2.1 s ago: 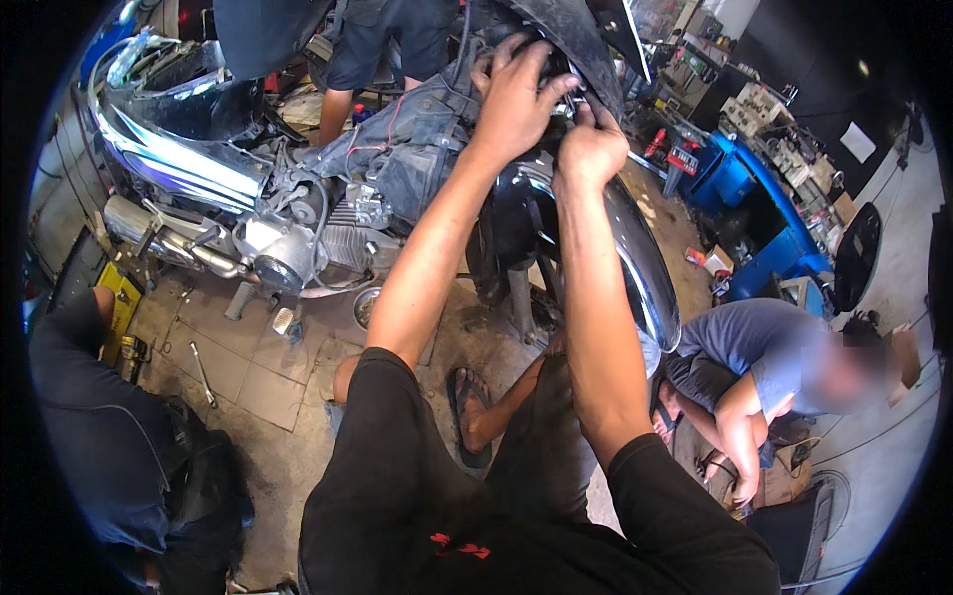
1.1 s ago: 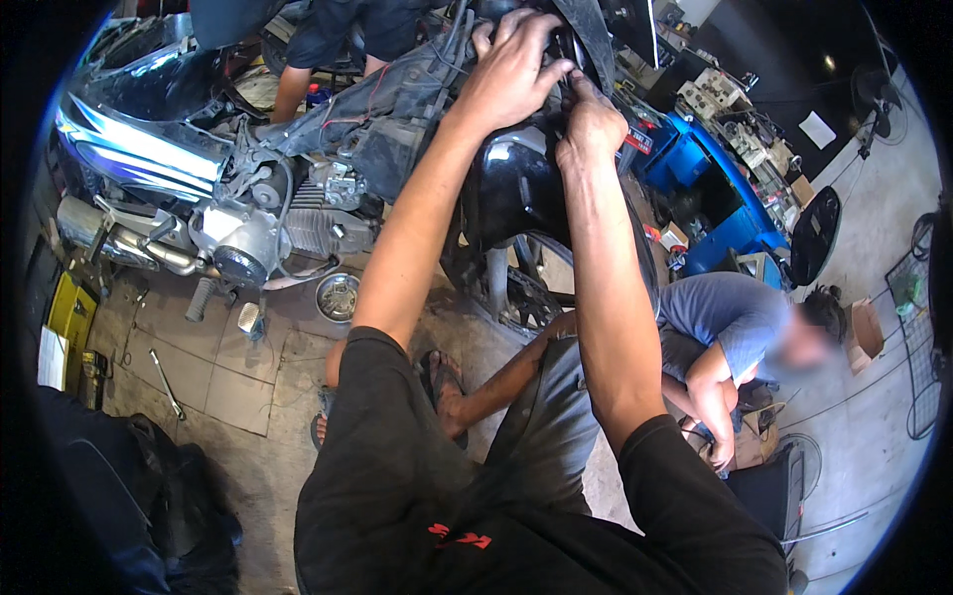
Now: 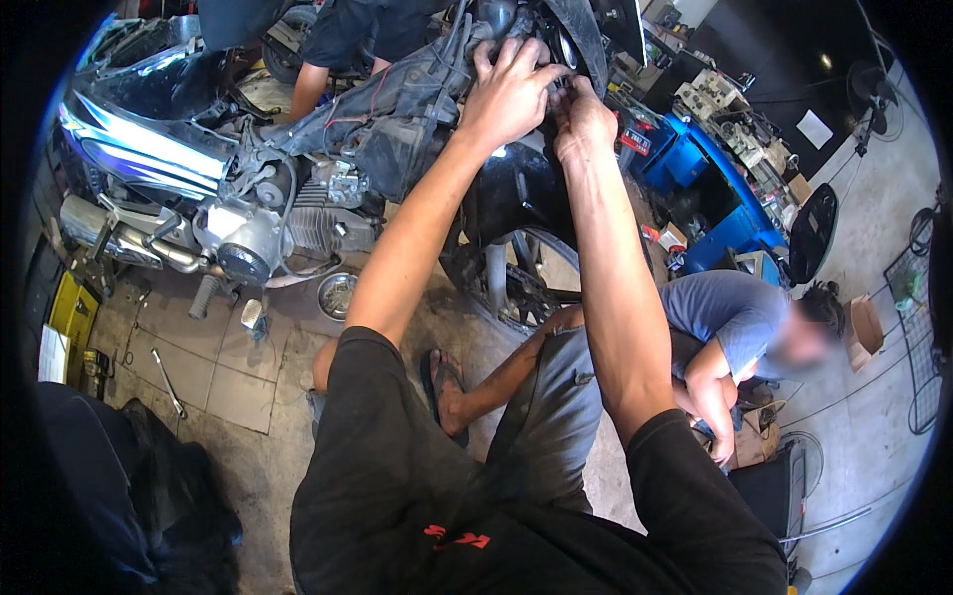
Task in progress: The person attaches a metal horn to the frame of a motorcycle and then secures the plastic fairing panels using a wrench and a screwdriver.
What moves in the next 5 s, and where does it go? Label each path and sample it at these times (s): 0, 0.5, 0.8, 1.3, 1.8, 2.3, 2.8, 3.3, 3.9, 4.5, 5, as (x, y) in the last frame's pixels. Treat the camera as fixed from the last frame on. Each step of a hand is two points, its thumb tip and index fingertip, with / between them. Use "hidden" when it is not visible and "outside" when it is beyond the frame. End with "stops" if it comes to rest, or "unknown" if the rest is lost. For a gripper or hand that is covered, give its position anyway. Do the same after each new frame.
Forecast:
left hand: (543, 85)/(562, 70) (539, 86)/(548, 69) (540, 85)/(548, 62) (537, 86)/(551, 66) (541, 105)/(566, 73) (541, 107)/(562, 71) (543, 107)/(562, 72) (542, 107)/(561, 73) (535, 111)/(552, 70) (505, 109)/(516, 84) (536, 113)/(534, 97)
right hand: (573, 73)/(571, 78) (574, 73)/(571, 84) (576, 72)/(572, 84) (573, 75)/(565, 84) (576, 82)/(566, 84) (570, 86)/(561, 81) (570, 89)/(564, 90) (572, 90)/(566, 91) (569, 89)/(564, 94) (560, 95)/(547, 89) (580, 103)/(572, 88)

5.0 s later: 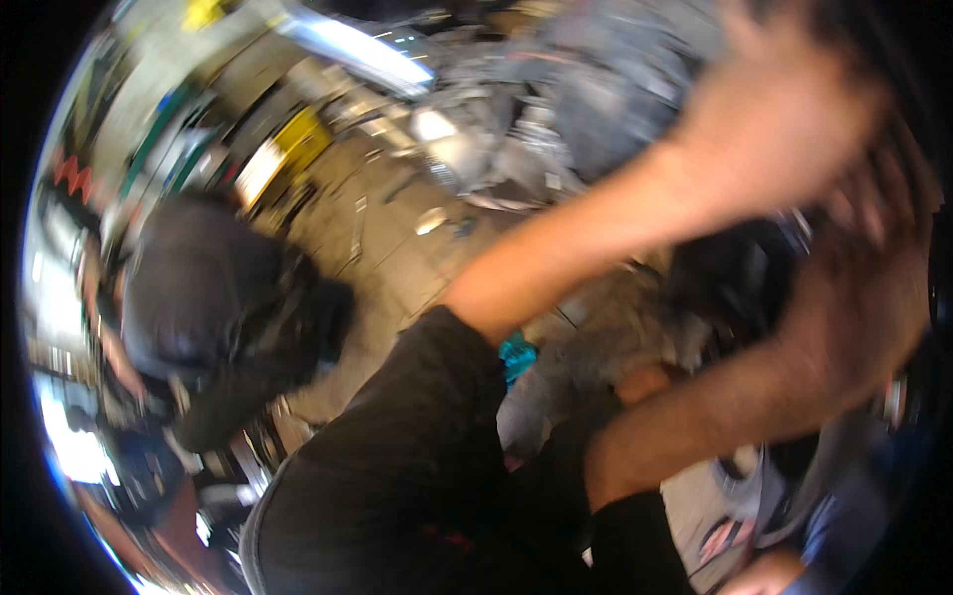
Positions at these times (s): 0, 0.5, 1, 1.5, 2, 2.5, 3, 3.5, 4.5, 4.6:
right hand: (912, 175)/(901, 131) (905, 185)/(898, 147) (903, 134)/(895, 121) (885, 132)/(884, 110) (892, 135)/(887, 108) (893, 136)/(882, 98) (898, 140)/(882, 99) (904, 159)/(892, 125) (912, 148)/(893, 110) (911, 150)/(892, 107)

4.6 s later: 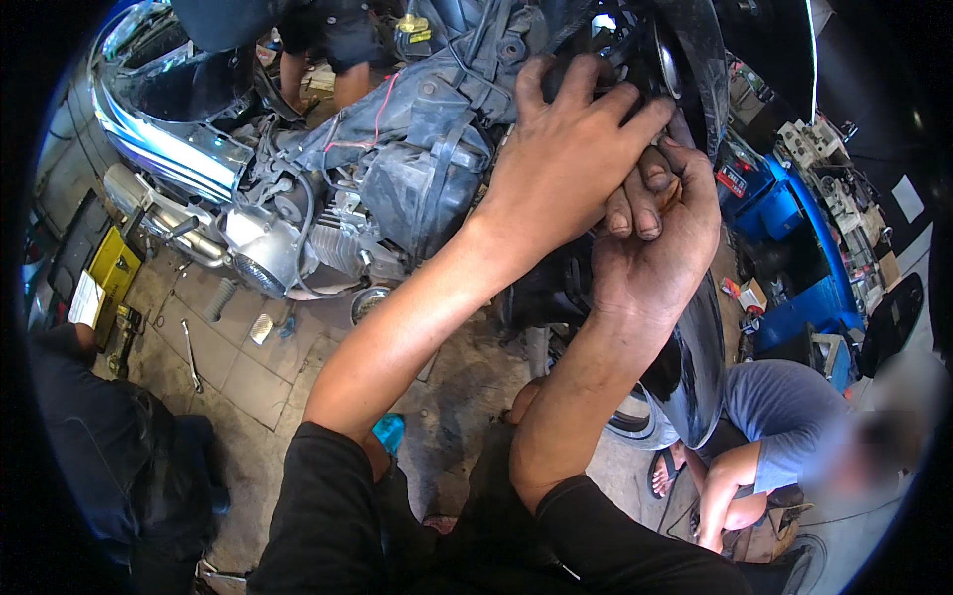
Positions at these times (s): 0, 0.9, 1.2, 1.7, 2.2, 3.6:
left hand: (615, 165)/(667, 104) (609, 167)/(656, 107) (613, 168)/(660, 109) (611, 170)/(661, 109) (609, 171)/(657, 108) (676, 119)/(672, 101)
right hand: (680, 143)/(662, 117) (678, 143)/(666, 129) (677, 149)/(660, 119) (680, 147)/(664, 124) (671, 143)/(654, 138) (413, 350)/(424, 346)

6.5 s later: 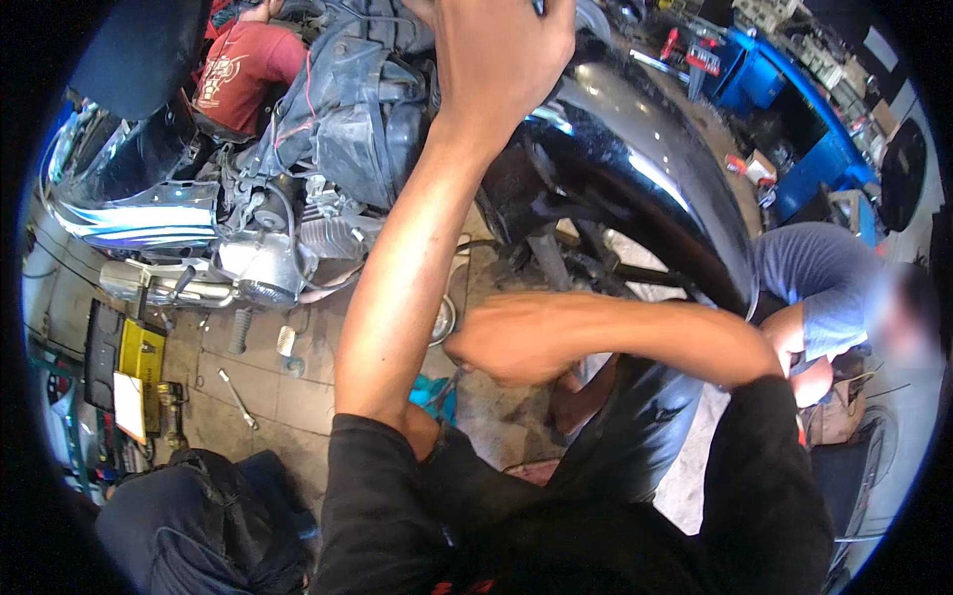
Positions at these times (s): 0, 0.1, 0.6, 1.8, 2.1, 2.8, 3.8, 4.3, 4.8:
silver combination wrench: (451, 336) (516, 335) (768, 61) (632, 15) (619, 14) (610, 17) (665, 21) (626, 36) (619, 30)
left hand: outside (561, 1)/outside (556, 8)/outside outside outside (545, 5)/outside (556, 5)/outside stops
right hand: (486, 368)/(482, 356) (575, 317)/(564, 298) (802, 107)/(784, 81) (649, 43)/(634, 26) (639, 34)/(643, 44) (617, 40)/(626, 34) (712, 45)/(724, 64) (645, 81)/(670, 81) (642, 83)/(664, 83)

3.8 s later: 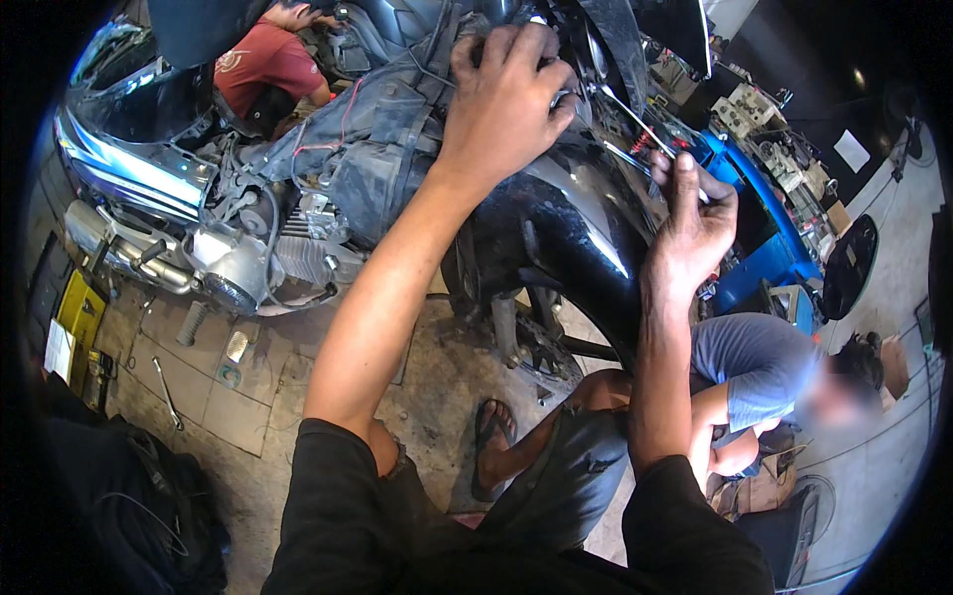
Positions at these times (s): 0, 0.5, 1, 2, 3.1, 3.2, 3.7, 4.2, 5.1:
silver combination wrench: (649, 134) (617, 143) (613, 138) (615, 140) (632, 140) (626, 149) (612, 69) (631, 139) (650, 137)
right hand: (682, 159)/(688, 174) (622, 182)/(642, 185) (620, 183)/(637, 186) (618, 179)/(640, 191) (628, 153)/(657, 176) (620, 163)/(651, 184) (604, 79)/(637, 101) (631, 148)/(657, 174) (636, 122)/(668, 145)

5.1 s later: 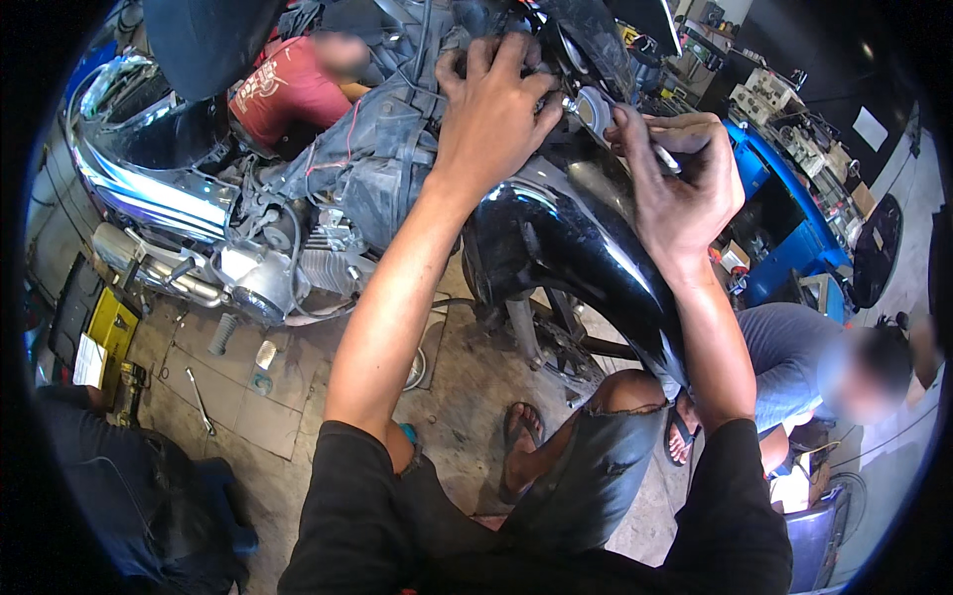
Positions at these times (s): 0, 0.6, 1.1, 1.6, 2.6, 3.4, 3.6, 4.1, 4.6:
silver combination wrench: (633, 126) (629, 127) (604, 137) (628, 90) (719, 216) (580, 93) (599, 137) (719, 229) (703, 186)
round metal horn: (527, 59) (525, 56) (531, 55) (526, 58) (530, 38) hidden hidden hidden (522, 51)
left hand: (553, 105)/(545, 85) (553, 104)/(543, 83) (558, 105)/(548, 86) (554, 106)/(546, 81) (556, 48)/(541, 16) (573, 42)/(556, 36) (570, 43)/(552, 33) (567, 46)/(554, 24) (562, 96)/(570, 76)
right hand: (617, 113)/(652, 133) (638, 155)/(663, 168) (610, 173)/(631, 173) (622, 98)/(645, 89) (728, 148)/(722, 130) (571, 107)/(585, 94) (580, 129)/(589, 116) (750, 159)/(742, 157) (735, 248)/(727, 221)

